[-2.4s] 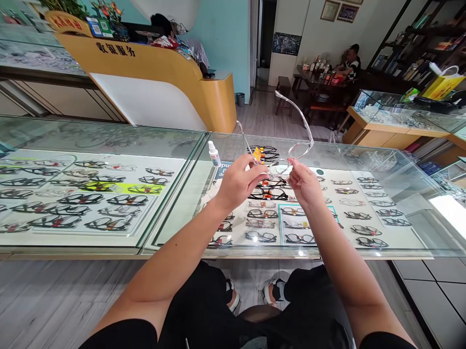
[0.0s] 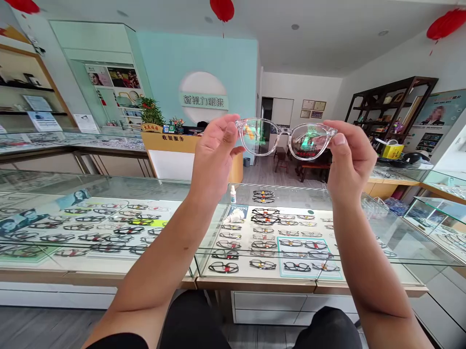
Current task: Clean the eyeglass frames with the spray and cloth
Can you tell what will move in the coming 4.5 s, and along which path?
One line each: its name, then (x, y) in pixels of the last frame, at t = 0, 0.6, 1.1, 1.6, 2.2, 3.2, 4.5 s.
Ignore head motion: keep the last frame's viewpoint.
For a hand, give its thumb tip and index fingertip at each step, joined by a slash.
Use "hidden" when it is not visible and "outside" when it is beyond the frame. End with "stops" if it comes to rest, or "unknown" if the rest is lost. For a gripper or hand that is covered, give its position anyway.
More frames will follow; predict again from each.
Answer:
clear-framed eyeglasses: (285, 139) (291, 139) (285, 143) (279, 163) (269, 187) (271, 194) (265, 201)
left hand: (233, 128)/(244, 118) (238, 134)/(250, 122) (237, 128)/(246, 129) (247, 156)/(253, 153) (253, 183)/(255, 181) (254, 187)/(260, 187) (261, 191)/(263, 195)
right hand: (340, 140)/(324, 126) (342, 140)/(331, 128) (337, 142)/(332, 139) (309, 161)/(306, 158) (284, 184)/(284, 185) (282, 191)/(279, 190) (272, 201)/(271, 201)

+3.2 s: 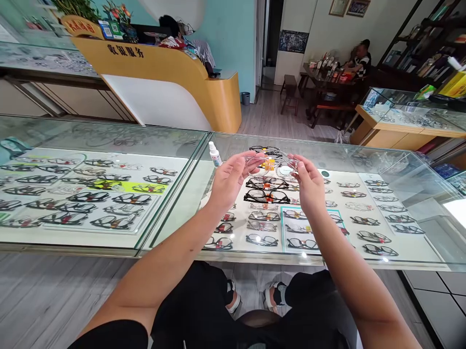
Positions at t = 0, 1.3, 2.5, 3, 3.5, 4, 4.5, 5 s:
clear-framed eyeglasses: (277, 165) (266, 176) (275, 153) (266, 164) (268, 172) stops
left hand: (244, 157)/(257, 154) (259, 163)/(263, 167) (282, 164)/(278, 167) (264, 165)/(262, 165) (266, 172)/(266, 171) (263, 164)/(264, 160) (262, 157)/(264, 156) (275, 169)/(268, 169)
right hand: (299, 162)/(292, 156) (279, 182)/(278, 181) (280, 176)/(277, 167) (302, 163)/(298, 163) (296, 164)/(293, 167) (296, 166)/(294, 167) (296, 166)/(293, 166) (283, 171)/(282, 173)

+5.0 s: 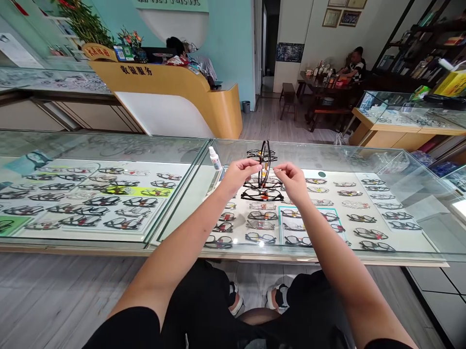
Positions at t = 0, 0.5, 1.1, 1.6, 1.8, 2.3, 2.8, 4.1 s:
black-framed eyeglasses: (264, 167) (252, 167) (240, 162) (232, 156) (236, 157) (243, 158) (252, 162) (254, 166)
left hand: (265, 167)/(261, 169) (265, 174)/(262, 174) (255, 162)/(252, 161) (251, 161)/(251, 161) (257, 165)/(257, 165) (260, 167)/(259, 167) (266, 173)/(266, 174) (212, 140)/(222, 160)
right hand: (273, 169)/(274, 171) (270, 176)/(271, 177) (280, 171)/(281, 171) (271, 174)/(267, 169) (262, 183)/(256, 164) (265, 181)/(263, 159) (281, 170)/(286, 150) (272, 173)/(267, 167)

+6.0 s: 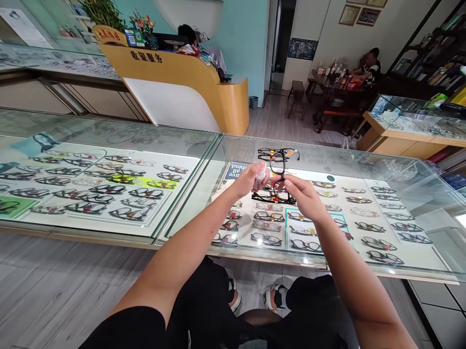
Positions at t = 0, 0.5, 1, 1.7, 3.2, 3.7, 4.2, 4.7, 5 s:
black-framed eyeglasses: (280, 174) (281, 174) (289, 169) (295, 165) (293, 167) (293, 168) stops
small white spray bottle: (260, 177) (261, 175) (270, 187) hidden (219, 156) stops
cream cleaning cloth: (222, 188) (222, 188) (222, 188) (222, 188) (227, 211) (215, 236) hidden (238, 250) (244, 284)
left hand: (266, 160)/(263, 183) (267, 159)/(263, 184) (282, 177)/(267, 195) unknown
right hand: (285, 181)/(271, 182) (287, 180)/(272, 181) (294, 173)/(280, 171) (299, 169)/(285, 167) (297, 170)/(285, 171) (297, 170)/(285, 170) (296, 170)/(284, 172) stops

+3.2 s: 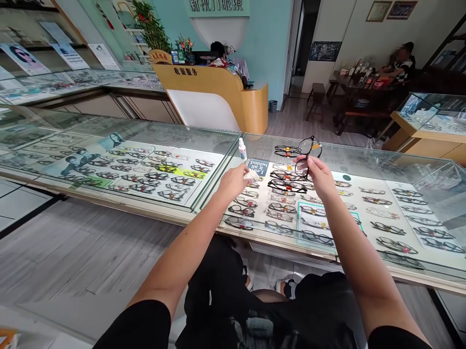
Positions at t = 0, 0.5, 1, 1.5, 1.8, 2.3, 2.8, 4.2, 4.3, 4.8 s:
black-framed eyeglasses: (304, 156) (304, 158) (303, 158) (302, 159) (302, 160) (302, 158) (303, 158) (300, 159) (299, 160) (293, 164)
cream cleaning cloth: (250, 176) (245, 181) (249, 178) (257, 198) (261, 207) (275, 184) (268, 169) (289, 147) (286, 147) (281, 149)
left hand: (250, 181)/(248, 175) (241, 171)/(237, 170) (246, 160)/(239, 158) (243, 172)/(240, 168) (256, 191)/(265, 192) (260, 178)/(258, 180) (266, 167)/(262, 158) (288, 145)/(281, 146) (287, 149)/(278, 149) (288, 154)/(288, 155)
right hand: (307, 158)/(297, 160) (307, 159)/(297, 160) (307, 159)/(296, 162) (305, 160)/(295, 162) (305, 160)/(295, 162) (306, 159)/(295, 162) (307, 158)/(296, 161) (304, 161)/(292, 164) (303, 161)/(291, 165) (297, 164)/(286, 172)

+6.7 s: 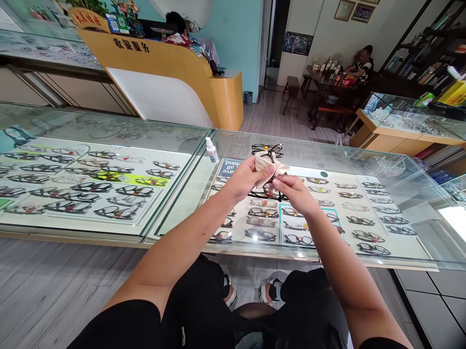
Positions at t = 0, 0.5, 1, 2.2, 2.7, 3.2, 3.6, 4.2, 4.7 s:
black-framed eyeglasses: (272, 174) (273, 174) (270, 175) (290, 168) (291, 176) (283, 187) (275, 161) (276, 164) (280, 163)
cream cleaning cloth: (267, 169) (267, 165) (265, 166) (260, 154) (270, 157) (274, 164) (265, 173) (269, 178) (276, 177)
left hand: (277, 168)/(269, 167) (269, 156)/(265, 167) (269, 155)/(266, 167) (256, 146)/(263, 147) (263, 168)/(273, 146) (268, 175)/(280, 157) (275, 168)/(270, 178) (283, 175)/(272, 179) (288, 188)/(279, 179)
right hand: (273, 181)/(269, 191) (274, 177)/(262, 183) (271, 180)/(262, 184) (293, 169)/(285, 171) (295, 168)/(284, 173) (283, 176)/(273, 181) (292, 164)/(288, 172) (279, 165)/(277, 169) (282, 163)/(279, 167)

